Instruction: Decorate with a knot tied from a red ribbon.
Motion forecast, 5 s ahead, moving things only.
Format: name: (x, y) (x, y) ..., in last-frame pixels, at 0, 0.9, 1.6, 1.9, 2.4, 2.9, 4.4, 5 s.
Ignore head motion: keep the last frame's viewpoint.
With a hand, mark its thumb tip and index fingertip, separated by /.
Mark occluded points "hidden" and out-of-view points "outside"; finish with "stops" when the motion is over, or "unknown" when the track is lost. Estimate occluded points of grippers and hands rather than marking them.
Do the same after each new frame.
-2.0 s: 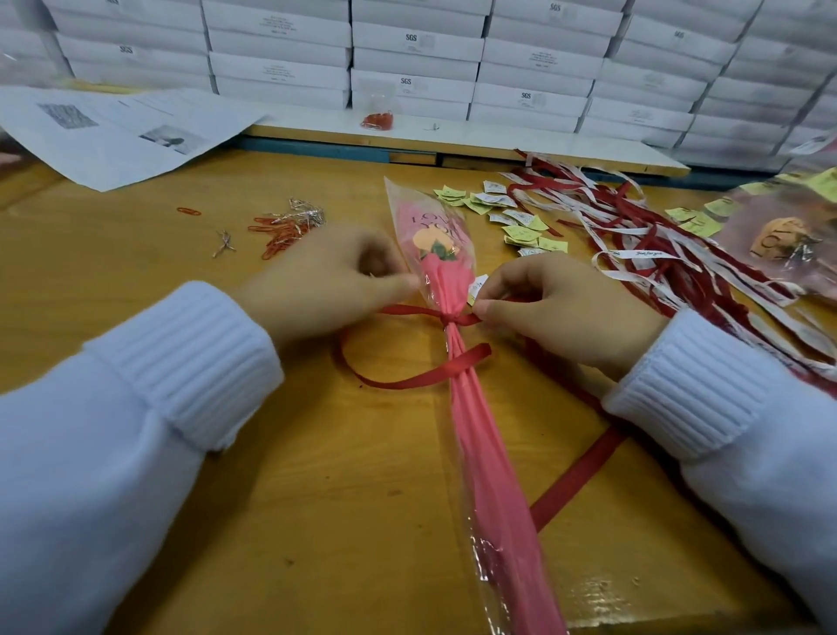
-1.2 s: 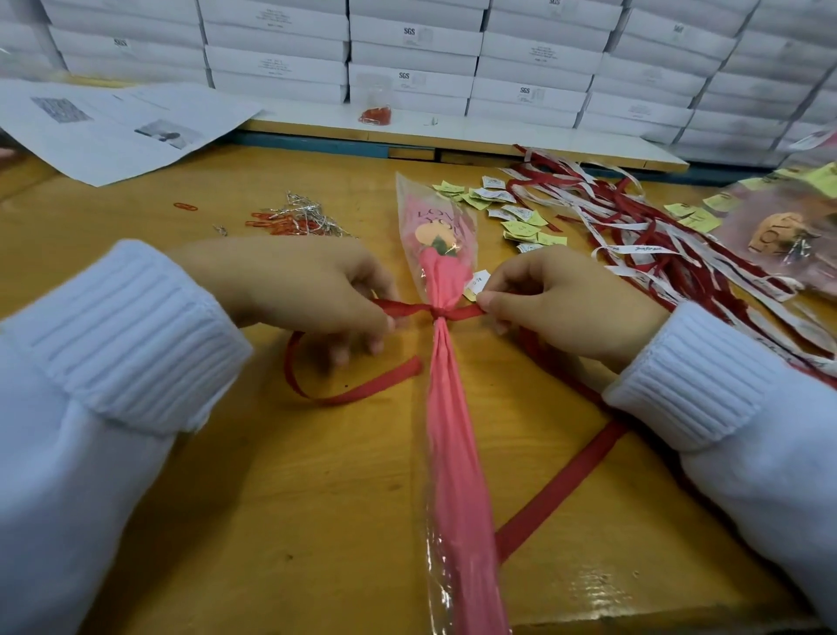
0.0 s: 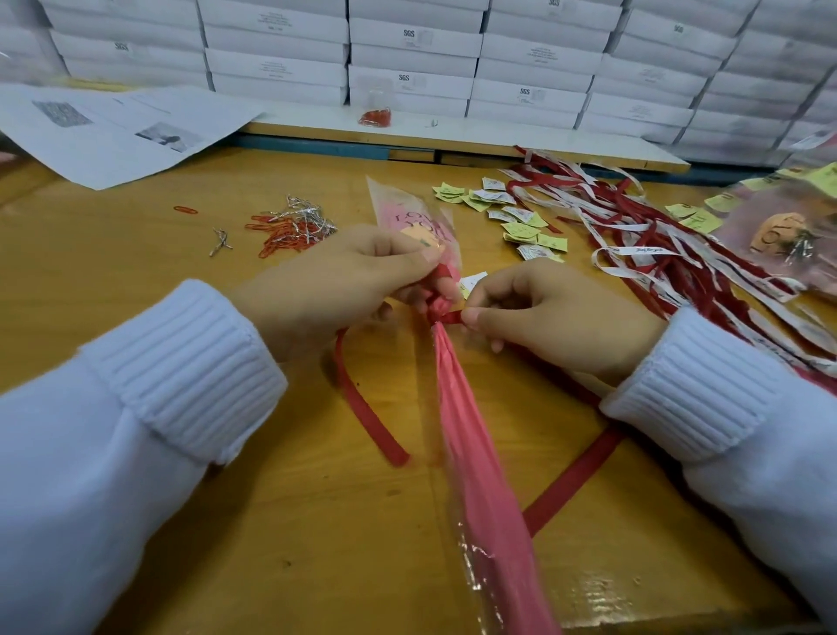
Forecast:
rose in pink and clear wrapping: (445, 354) (458, 357) (467, 363) (436, 351) (435, 352) (431, 360) (452, 358) (460, 359)
red ribbon: (441, 310) (464, 307) (459, 314) (447, 290) (439, 288) (434, 296) (450, 300) (450, 297)
left hand: (442, 257)/(459, 298) (477, 312)/(461, 338) (460, 324)/(486, 309) (452, 292)/(459, 296) (447, 281)/(452, 285) (441, 283)/(448, 289) (430, 282)/(452, 280) (437, 299)/(451, 306)
right hand: (452, 311)/(458, 335) (456, 274)/(456, 285) (461, 295)/(458, 297) (465, 300)/(451, 299) (449, 302)/(451, 303) (438, 321)/(436, 319) (449, 309)/(451, 324) (442, 307)/(449, 318)

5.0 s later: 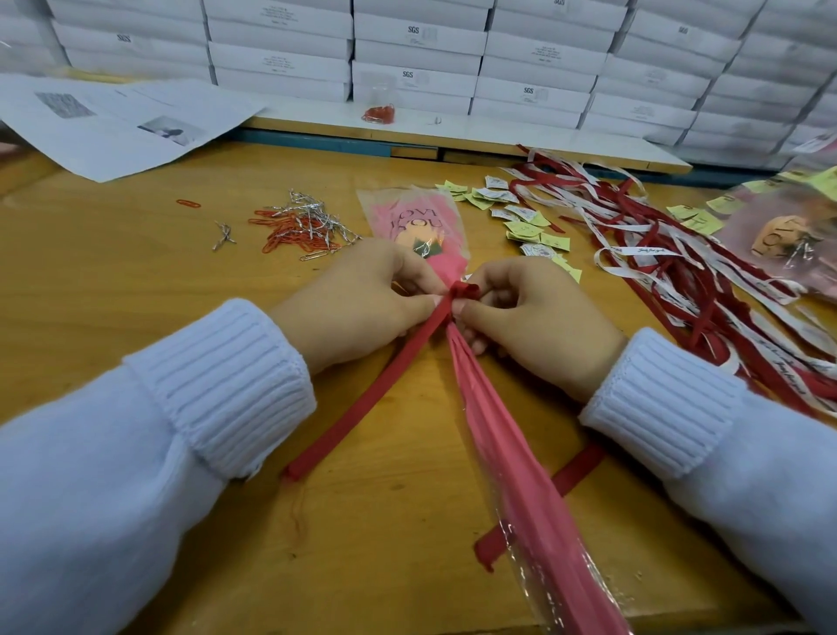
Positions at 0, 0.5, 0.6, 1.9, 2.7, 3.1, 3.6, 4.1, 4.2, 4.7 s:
rose in pink and clear wrapping: (463, 356) (458, 356) (458, 356) (469, 346) (435, 348) (428, 347) (437, 345) (446, 346) (453, 344) (446, 341)
red ribbon: (454, 295) (454, 299) (453, 299) (446, 309) (448, 308) (449, 307) (444, 309) (453, 310) (460, 306) (462, 301)
left hand: (441, 296)/(455, 303) (444, 293)/(451, 306) (442, 292)/(448, 305) (409, 265)/(401, 265) (476, 294)/(440, 292) (466, 327)/(444, 294) (420, 305)/(439, 301) (422, 302)/(423, 316) (415, 296)/(415, 308) (470, 295)/(475, 288)
right hand: (446, 304)/(453, 316) (452, 281)/(460, 290) (453, 281)/(461, 293) (477, 288)/(479, 301) (452, 318)/(463, 294) (468, 302)/(478, 286) (457, 298)/(455, 303) (468, 308)/(474, 298) (474, 304)/(481, 296) (458, 320)/(465, 285)

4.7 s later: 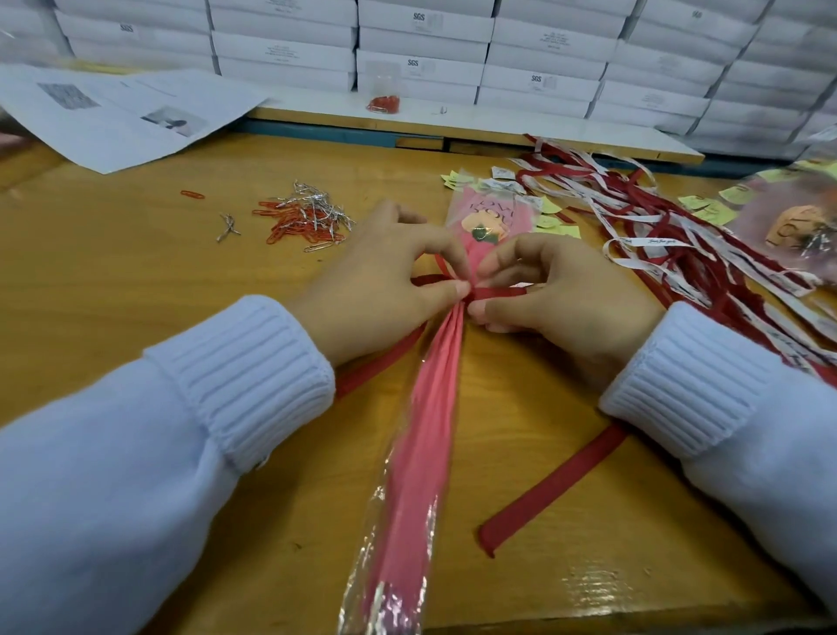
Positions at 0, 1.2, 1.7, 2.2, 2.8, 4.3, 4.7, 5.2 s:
rose in pink and clear wrapping: (451, 333) (442, 336) (445, 334) (452, 334) (450, 333) (536, 326) (577, 428) (545, 466)
red ribbon: (468, 292) (462, 302) (464, 300) (462, 298) (455, 296) (525, 290) (556, 406) (525, 437)
left hand: (476, 286)/(482, 278) (464, 283)/(470, 289) (463, 275)/(468, 287) (450, 290)/(457, 284) (413, 280)/(417, 265) (505, 224)/(417, 175) (353, 221)/(361, 217) (347, 211)/(358, 212)
right hand: (464, 312)/(472, 276) (467, 323)/(470, 283) (465, 297)/(472, 294) (472, 292)/(476, 287) (478, 294)/(484, 284) (512, 233)/(511, 234) (501, 351)/(468, 299) (509, 371)/(456, 336)

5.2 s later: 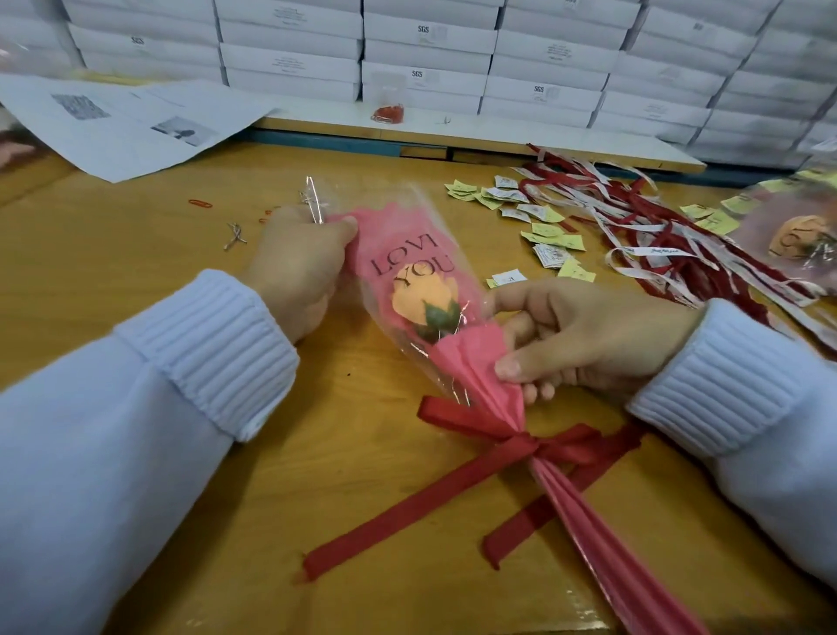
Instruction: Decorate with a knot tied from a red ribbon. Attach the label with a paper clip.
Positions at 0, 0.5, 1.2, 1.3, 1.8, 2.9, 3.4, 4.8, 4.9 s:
rose in pink and clear wrapping: (549, 477) (550, 526) (562, 496) (562, 492) (562, 486) (568, 500) (569, 502) (577, 505) (578, 505)
red ribbon: (528, 446) (573, 588) (589, 553) (588, 549) (589, 545) (596, 567) (598, 564) (605, 568) (605, 567)
white handwritten label: (507, 278) (507, 278) (507, 278) (507, 278) (522, 270) (431, 245) (429, 244) (431, 258) (433, 258)
left hand: (352, 221)/(364, 222) (405, 240)/(388, 205) (385, 255)/(395, 239) (387, 256)/(397, 238) (379, 252)/(396, 240) (405, 214)/(416, 245) (424, 227)/(424, 239) (423, 226)/(431, 225) (423, 224)/(432, 217)
right hand: (513, 381)/(460, 345) (490, 273)/(464, 302) (536, 264)/(532, 254) (536, 260)/(532, 251) (505, 275)/(518, 264) (445, 229)/(442, 220) (453, 211)/(436, 198) (446, 231)/(439, 225) (448, 231)/(439, 226)

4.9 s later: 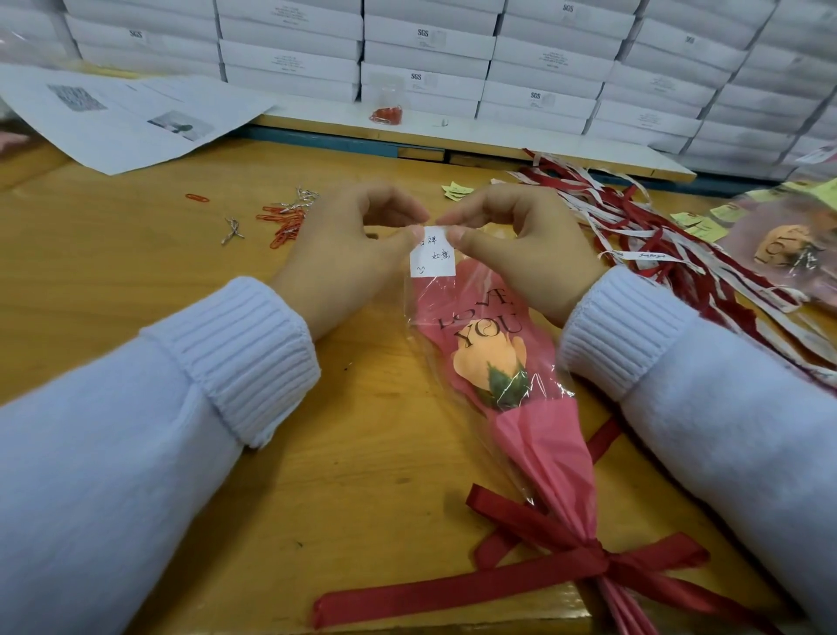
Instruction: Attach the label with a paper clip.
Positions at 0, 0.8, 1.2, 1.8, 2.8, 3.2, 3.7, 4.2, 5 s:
red paper clip: hidden hidden (277, 237) (383, 193) (430, 220) (431, 221) (436, 227) stops
left hand: (422, 222)/(430, 216) (291, 184)/(286, 170) (286, 229)/(269, 246) (374, 176)/(387, 185) (429, 197)/(445, 202) (436, 193)/(445, 203) (443, 231)/(448, 219) (439, 204)/(449, 210) (440, 209)/(444, 209)

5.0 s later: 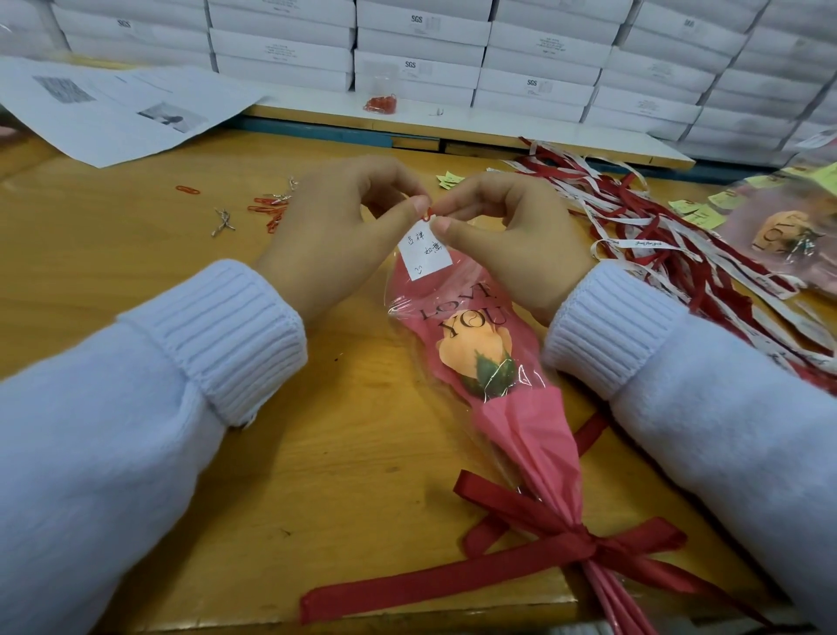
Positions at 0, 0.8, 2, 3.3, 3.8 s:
white handwritten label: (422, 249) (421, 243) (411, 229) (413, 236) (411, 240)
left hand: (431, 196)/(435, 196) (429, 209)/(416, 179) (414, 181)/(415, 176) (420, 200)/(430, 202) (433, 224)/(428, 212)
right hand: (431, 220)/(430, 214) (445, 202)/(423, 178) (435, 210)/(418, 193) (434, 227)/(436, 200) (434, 233)/(439, 201)

